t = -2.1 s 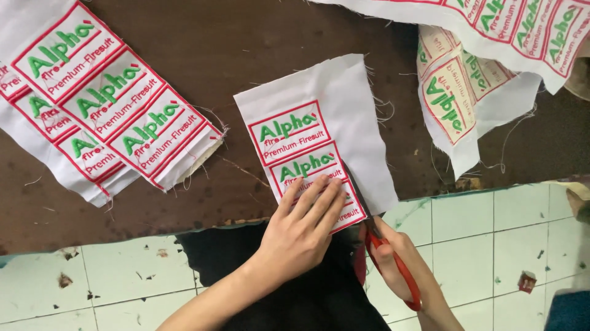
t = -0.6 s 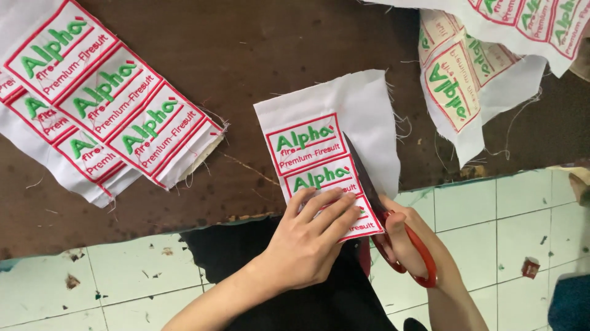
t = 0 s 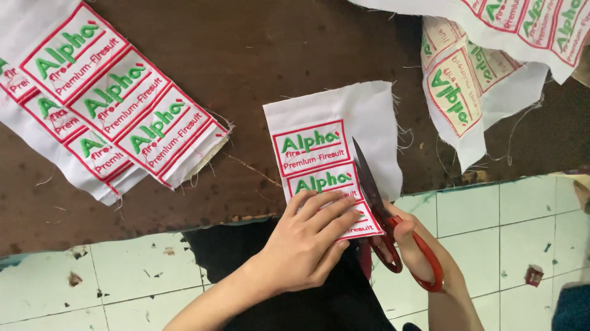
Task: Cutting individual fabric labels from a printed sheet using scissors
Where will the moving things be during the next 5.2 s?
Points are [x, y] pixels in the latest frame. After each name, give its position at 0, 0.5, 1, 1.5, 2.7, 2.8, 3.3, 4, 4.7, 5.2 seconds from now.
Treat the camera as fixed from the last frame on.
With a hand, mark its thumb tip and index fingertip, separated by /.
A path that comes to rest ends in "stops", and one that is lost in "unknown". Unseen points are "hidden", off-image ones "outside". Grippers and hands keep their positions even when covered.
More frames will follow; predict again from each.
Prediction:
red-handled scissors: [387, 222] [385, 226] [383, 222] [383, 218] [392, 210] [387, 210] [382, 216] [386, 217] [380, 221] [376, 224]
strip of Alpha fabric labels: [330, 200] [337, 211] [337, 219] [338, 228] [274, 201] [268, 201] [249, 198] [252, 198] [256, 206] [257, 213]
single Alpha fabric label: [312, 148] [317, 158] [319, 164] [321, 171] [316, 161] [313, 162] [302, 158] [309, 160] [316, 170] [318, 180]
white fabric offcut: [376, 136] [380, 139] [378, 145] [378, 147] [369, 148] [367, 151] [358, 150] [363, 153] [368, 164] [370, 168]
left hand: [349, 243]/[358, 215] [351, 253]/[365, 229] [348, 260]/[363, 238] [348, 268]/[365, 247] [318, 151]/[317, 163] [316, 150]/[319, 163] [309, 145]/[304, 164] [307, 148]/[309, 160] [313, 153]/[295, 167] [317, 160]/[295, 173]
right hand: [406, 223]/[347, 204] [394, 228]/[350, 207] [398, 225]/[346, 198] [399, 220]/[348, 203] [431, 225]/[352, 206] [422, 223]/[351, 208] [414, 232]/[356, 217] [407, 232]/[367, 228] [400, 240]/[353, 222] [391, 240]/[349, 213]

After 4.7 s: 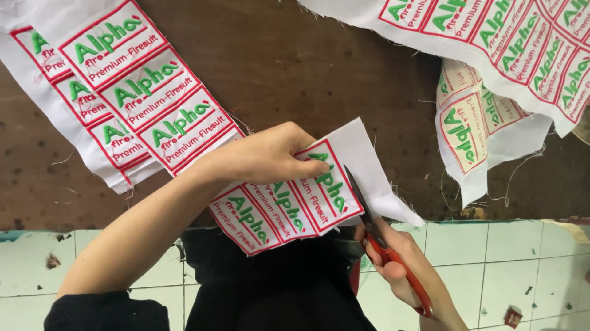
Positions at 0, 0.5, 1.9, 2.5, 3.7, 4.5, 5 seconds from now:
red-handled scissors: [381, 244] [377, 245] [376, 244] [376, 242] [372, 234] [408, 245] [377, 255]
strip of Alpha fabric labels: [264, 213] [265, 220] [264, 230] [266, 229] [261, 232] [253, 221] [266, 202]
single Alpha fabric label: [326, 186] [327, 196] [330, 205] [333, 206] [327, 220] [320, 207] [322, 170]
white fabric offcut: [378, 187] [379, 191] [378, 189] [380, 185] [370, 185] [364, 204] [346, 228]
left hand: [326, 169]/[307, 180] [328, 177]/[306, 186] [332, 181]/[318, 199] [337, 177]/[323, 200] [336, 184]/[316, 208] [332, 171]/[311, 192] [325, 137]/[317, 164]
right hand: [401, 265]/[353, 240] [393, 263]/[350, 231] [373, 258]/[351, 232] [379, 257]/[357, 240] [376, 252]/[359, 240] [421, 256]/[376, 232] [368, 260]/[352, 228]

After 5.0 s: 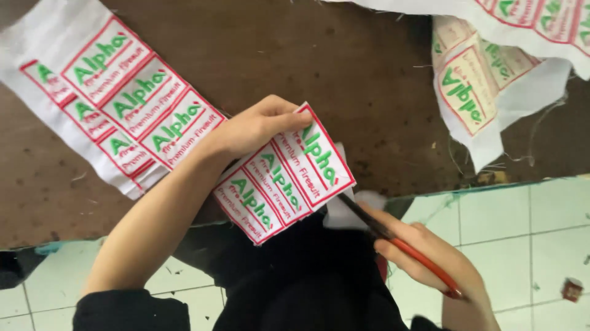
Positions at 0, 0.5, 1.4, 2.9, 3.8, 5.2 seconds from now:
red-handled scissors: [387, 235] [407, 226] [430, 207] [426, 221] [361, 207] [370, 212]
strip of Alpha fabric labels: [263, 194] [261, 198] [301, 174] [341, 91] [340, 105] [354, 114]
single Alpha fabric label: [313, 155] [313, 160] [326, 114] [305, 118] [308, 131] [314, 149]
white fabric offcut: [350, 211] [300, 235] hidden hidden hidden hidden
left hand: [311, 123]/[308, 150] [313, 123]/[300, 151] [295, 89]/[305, 117] [320, 141]/[328, 128] [323, 154]/[324, 155] [329, 150]/[336, 146]
right hand: [378, 242]/[360, 212] [403, 226]/[378, 212] [447, 228]/[400, 191] [446, 254]/[438, 242] [373, 219]/[346, 210] [389, 225]/[350, 218]

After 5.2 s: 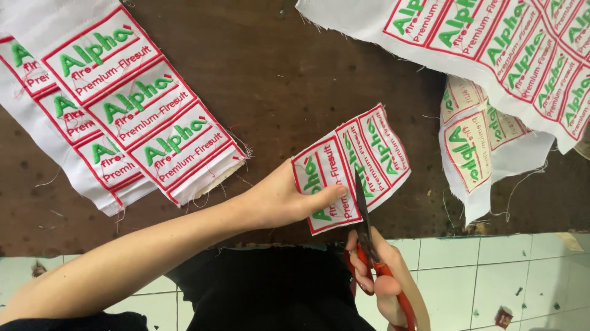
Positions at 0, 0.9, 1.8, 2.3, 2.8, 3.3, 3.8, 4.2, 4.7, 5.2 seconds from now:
red-handled scissors: [372, 254] [369, 249] [364, 248] [363, 246] [365, 246] [379, 251] [370, 243] [366, 241] [366, 236] [362, 231]
strip of Alpha fabric labels: [374, 156] [374, 153] [368, 154] [367, 155] [371, 165] [376, 171] [377, 165] [379, 166] [383, 174] [378, 176]
single Alpha fabric label: [327, 184] [330, 188] [322, 192] [324, 198] [325, 200] [331, 208] [329, 204] [327, 205] stops
left hand: [345, 189]/[348, 183] [344, 185]/[342, 190] [335, 161]/[320, 169] [332, 163]/[315, 169] [333, 165]/[309, 171] [341, 173]/[311, 178] [337, 169]/[307, 173] stops
right hand: [399, 278]/[345, 252] [389, 275]/[345, 252] [380, 267]/[337, 245] [379, 262]/[329, 230] [396, 269]/[338, 256] [426, 282]/[352, 263] [395, 266]/[333, 237] [393, 259]/[341, 249] [400, 257]/[361, 263] [395, 244]/[367, 267]

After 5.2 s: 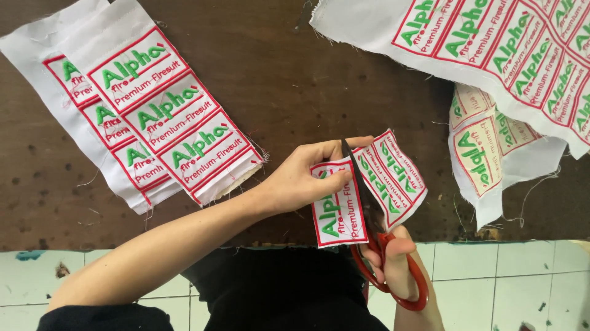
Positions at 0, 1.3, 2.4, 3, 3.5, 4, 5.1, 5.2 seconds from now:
red-handled scissors: [375, 232] [414, 241] [374, 271] [373, 270] [374, 265] stops
strip of Alpha fabric labels: [390, 178] [378, 173] stops
single Alpha fabric label: [338, 202] [328, 255] [301, 246] [304, 245] [308, 240] [313, 242] stops
left hand: [352, 171]/[325, 174] [358, 251]/[336, 249] [332, 232]/[331, 252] [335, 231]/[331, 254] [333, 216]/[312, 237] [340, 216]/[315, 238] [340, 225]/[313, 243] [337, 220]/[314, 239]
right hand: [407, 242]/[380, 268] [389, 253]/[378, 235] [401, 309]/[355, 270] [402, 309]/[353, 271] [397, 303]/[355, 268] [394, 300]/[357, 263] [382, 290]/[348, 254] [397, 300]/[350, 256]

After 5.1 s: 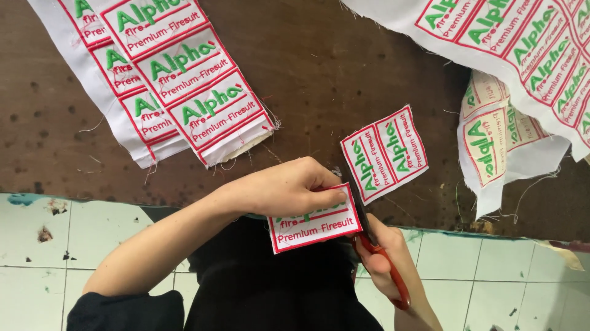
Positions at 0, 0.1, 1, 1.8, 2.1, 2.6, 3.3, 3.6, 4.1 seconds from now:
red-handled scissors: [370, 239] [374, 237] [374, 251] [390, 226] [398, 216] [378, 225] [376, 251] stops
single Alpha fabric label: [315, 218] [314, 214] [318, 218] [333, 201] [338, 214] [325, 227] [313, 206] stops
left hand: [345, 197]/[317, 212] [343, 191]/[318, 207] [342, 197]/[308, 206] [317, 177]/[310, 177] [322, 208]/[310, 206] [343, 229]/[330, 203] [342, 198]/[309, 197] stops
right hand: [382, 261]/[346, 232] [396, 270]/[348, 233] [392, 278]/[351, 246] [368, 222]/[361, 211] [373, 213]/[364, 203] [356, 226]/[361, 238] [399, 284]/[352, 249] [399, 282]/[356, 254] [404, 283]/[356, 254]

